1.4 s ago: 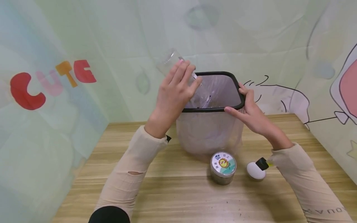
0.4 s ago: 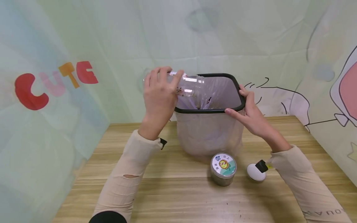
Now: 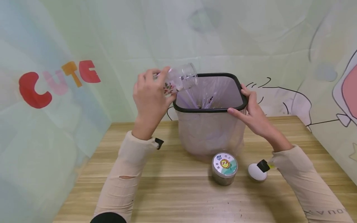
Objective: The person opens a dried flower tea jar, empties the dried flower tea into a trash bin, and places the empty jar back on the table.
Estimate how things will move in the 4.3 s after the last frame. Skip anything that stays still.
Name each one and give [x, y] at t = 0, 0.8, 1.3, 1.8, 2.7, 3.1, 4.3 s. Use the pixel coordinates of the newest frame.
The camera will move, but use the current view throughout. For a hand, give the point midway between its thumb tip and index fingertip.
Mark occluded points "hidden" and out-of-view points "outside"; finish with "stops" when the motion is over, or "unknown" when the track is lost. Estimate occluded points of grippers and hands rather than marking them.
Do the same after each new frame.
tall narrow clear jar with printed label: [175, 82] [160, 95] [160, 119] [167, 138] [173, 155] [173, 156] [175, 158]
left hand: [166, 81] [157, 100] [157, 122] [164, 139] [170, 153] [169, 154] [171, 160]
right hand: [227, 100] [232, 104] [237, 123] [235, 143] [228, 158] stops

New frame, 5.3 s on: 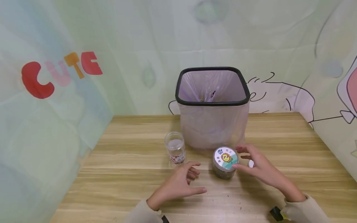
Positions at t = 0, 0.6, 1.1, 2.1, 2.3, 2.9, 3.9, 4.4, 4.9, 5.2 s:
wide clear plastic flower tea jar: [224, 168] [224, 168] [222, 165] [222, 161] [221, 159] [217, 155] [215, 145] [213, 147] [213, 147] [211, 142]
round lid with cartoon lion sticker: [225, 157] [225, 157] [226, 158] [226, 155] [226, 154] [224, 149] [225, 139] [224, 141] [225, 139] [223, 134]
left hand: [196, 175] [212, 160] [217, 162] [219, 160] [219, 161] [216, 156] [212, 147] [211, 150] [210, 148] [210, 146]
right hand: [226, 155] [220, 153] [214, 157] [213, 155] [212, 155] [210, 151] [212, 143] [212, 145] [213, 147] [210, 134]

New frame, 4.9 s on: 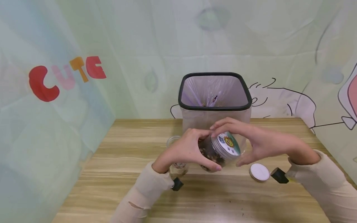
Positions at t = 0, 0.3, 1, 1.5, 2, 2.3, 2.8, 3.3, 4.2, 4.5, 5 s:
right hand: [216, 150] [213, 138] [214, 142] [219, 144] [213, 134] [213, 138] [214, 141] [213, 138] [218, 148] [219, 150] [214, 143]

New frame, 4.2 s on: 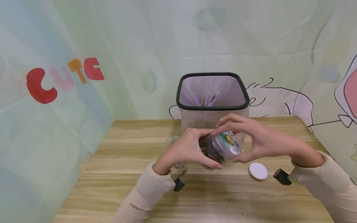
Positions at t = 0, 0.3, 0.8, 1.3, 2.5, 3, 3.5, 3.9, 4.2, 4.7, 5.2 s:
wide clear plastic flower tea jar: [216, 148] [216, 149] [216, 148] [215, 147] [209, 142] [208, 142] [208, 143] [207, 143] [207, 143] [205, 142] [201, 138]
round lid with cartoon lion sticker: [230, 142] [231, 142] [230, 141] [231, 140] [238, 147] [235, 164] [235, 169] [235, 172] stops
left hand: [214, 149] [215, 150] [214, 151] [213, 149] [204, 146] [203, 145] [203, 146] [202, 146] [202, 146] [200, 144] [196, 139]
right hand: [217, 148] [217, 150] [212, 143] [214, 143] [226, 149] [220, 165] [221, 169] [221, 173] [221, 174] [222, 171] [239, 144]

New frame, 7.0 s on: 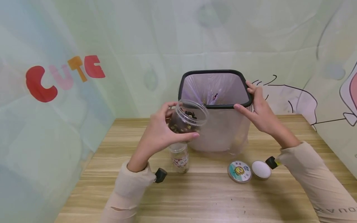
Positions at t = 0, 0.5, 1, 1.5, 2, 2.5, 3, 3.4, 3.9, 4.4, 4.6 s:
wide clear plastic flower tea jar: [187, 120] [176, 103] [177, 88] [183, 80] [188, 77] [188, 78] [188, 79] [189, 79] [191, 80] stops
left hand: [182, 119] [172, 103] [175, 88] [179, 80] [184, 78] [186, 78] stops

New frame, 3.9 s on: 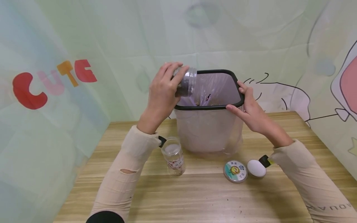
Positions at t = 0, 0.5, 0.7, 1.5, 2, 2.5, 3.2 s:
wide clear plastic flower tea jar: [181, 81] [182, 82] [183, 82] [186, 83] [186, 84] stops
left hand: [176, 79] [176, 80] [177, 80] [178, 77] [179, 75] [180, 74] [182, 75]

